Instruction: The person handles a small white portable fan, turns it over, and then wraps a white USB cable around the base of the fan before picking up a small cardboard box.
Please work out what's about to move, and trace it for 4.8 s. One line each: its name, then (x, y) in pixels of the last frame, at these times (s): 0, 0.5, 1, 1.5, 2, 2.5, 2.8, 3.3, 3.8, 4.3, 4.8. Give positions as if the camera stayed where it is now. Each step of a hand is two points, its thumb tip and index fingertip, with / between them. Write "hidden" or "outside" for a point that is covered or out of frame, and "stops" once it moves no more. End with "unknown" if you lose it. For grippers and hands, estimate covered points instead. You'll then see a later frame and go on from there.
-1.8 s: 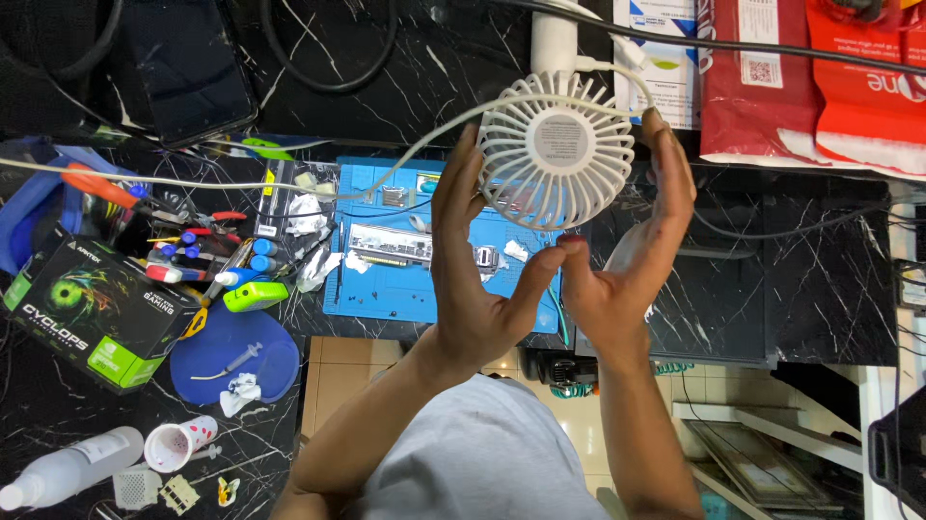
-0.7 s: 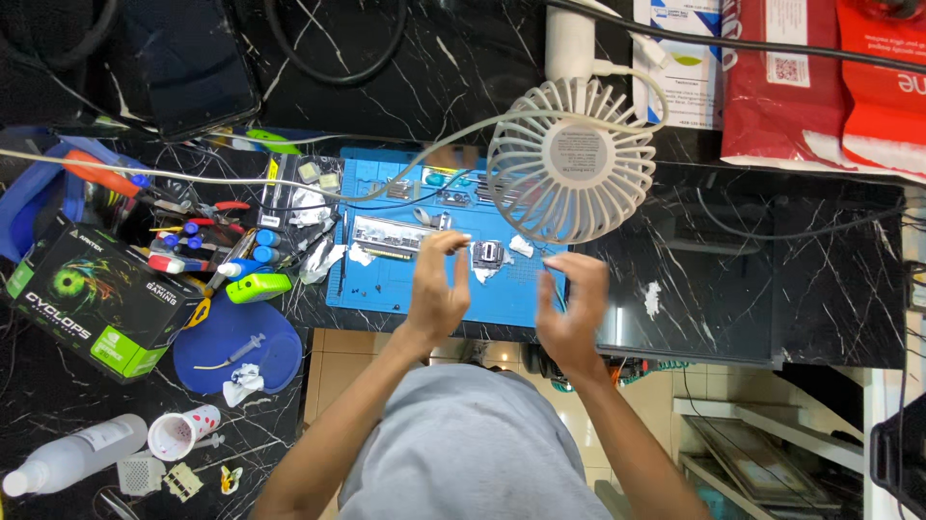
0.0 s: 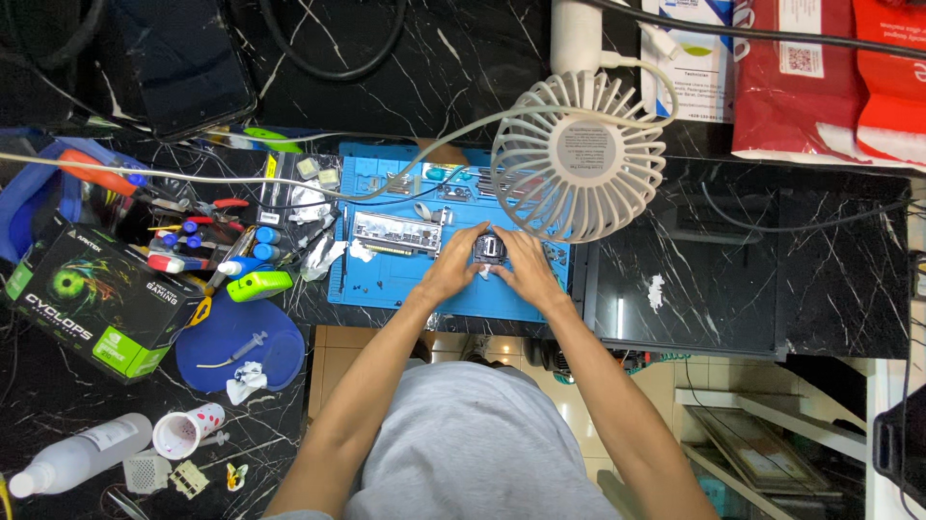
left hand: (484, 266)/(489, 222) (483, 264)/(489, 223) (479, 272)/(481, 232) (371, 257)/(350, 221) (326, 276)/(315, 242) (298, 276)/(303, 261) (290, 287)/(297, 272) (191, 268)/(149, 248) (195, 269)/(140, 256) (190, 265)/(140, 250) (189, 286)/(145, 265)
right hand: (494, 268)/(492, 227) (495, 266)/(492, 225) (491, 272)/(488, 232) (418, 261)/(442, 223) (396, 261)/(407, 224) (322, 265)/(307, 241) (299, 270)/(281, 257) (166, 243)/(168, 237) (198, 232)/(196, 221) (182, 230)/(186, 223) (293, 274)/(293, 268)

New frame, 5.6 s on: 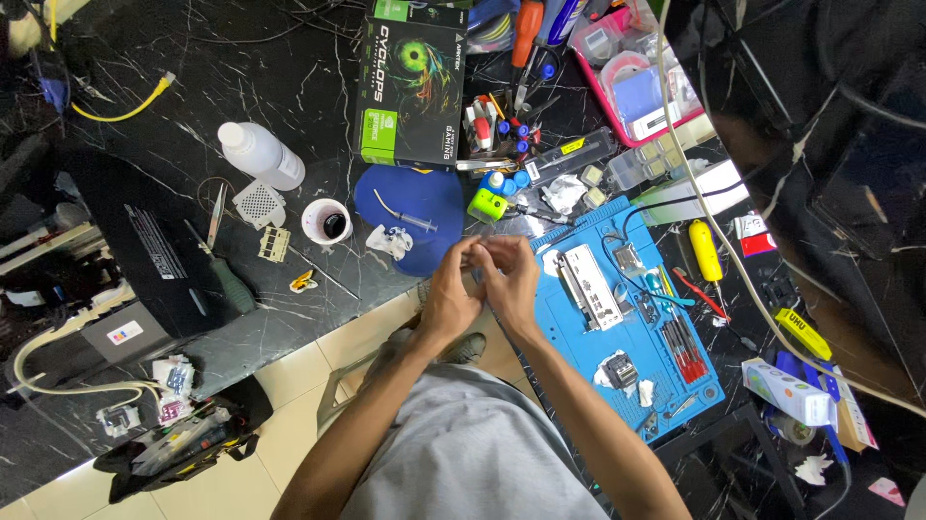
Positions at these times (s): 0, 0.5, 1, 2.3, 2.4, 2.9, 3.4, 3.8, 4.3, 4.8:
black and green Cyclops cardboard box: (412, 87) (412, 87) (412, 87) (412, 87) (412, 87) (412, 87) (412, 87) (412, 87) (419, 88) (396, 96)
silver metal tweezers: (476, 257) (438, 205) (486, 168) (488, 168) (488, 168) (488, 168) (488, 168) (488, 168) hidden hidden
left hand: (478, 277)/(475, 235) (425, 227)/(430, 217) (458, 187)/(472, 176) (489, 239)/(469, 183) (498, 233)/(475, 178) (503, 222)/(478, 182) (489, 239)/(465, 199) (435, 219)/(421, 201) (391, 114)/(346, 110) (368, 140)/(355, 141)
right hand: (474, 247)/(488, 238) (449, 222)/(453, 221) (515, 228)/(514, 228) (526, 225)/(526, 211) (530, 224)/(531, 214) (530, 230)/(539, 216) (520, 229)/(549, 214) (521, 234)/(542, 217) (451, 205)/(475, 174) (470, 213)/(485, 192)

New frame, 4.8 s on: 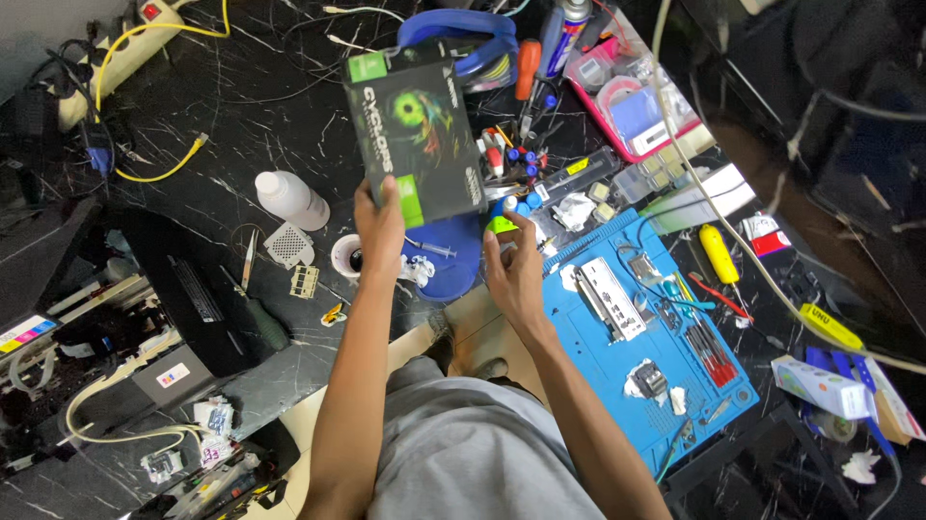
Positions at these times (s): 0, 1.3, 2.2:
black and green Cyclops cardboard box: (415, 134) (692, 478) (742, 517)
left hand: (393, 175)/(379, 178) (684, 486)/(663, 420) (705, 468)/(704, 431)
right hand: (491, 234)/(504, 213) (735, 495)/(723, 486) (754, 518)/outside

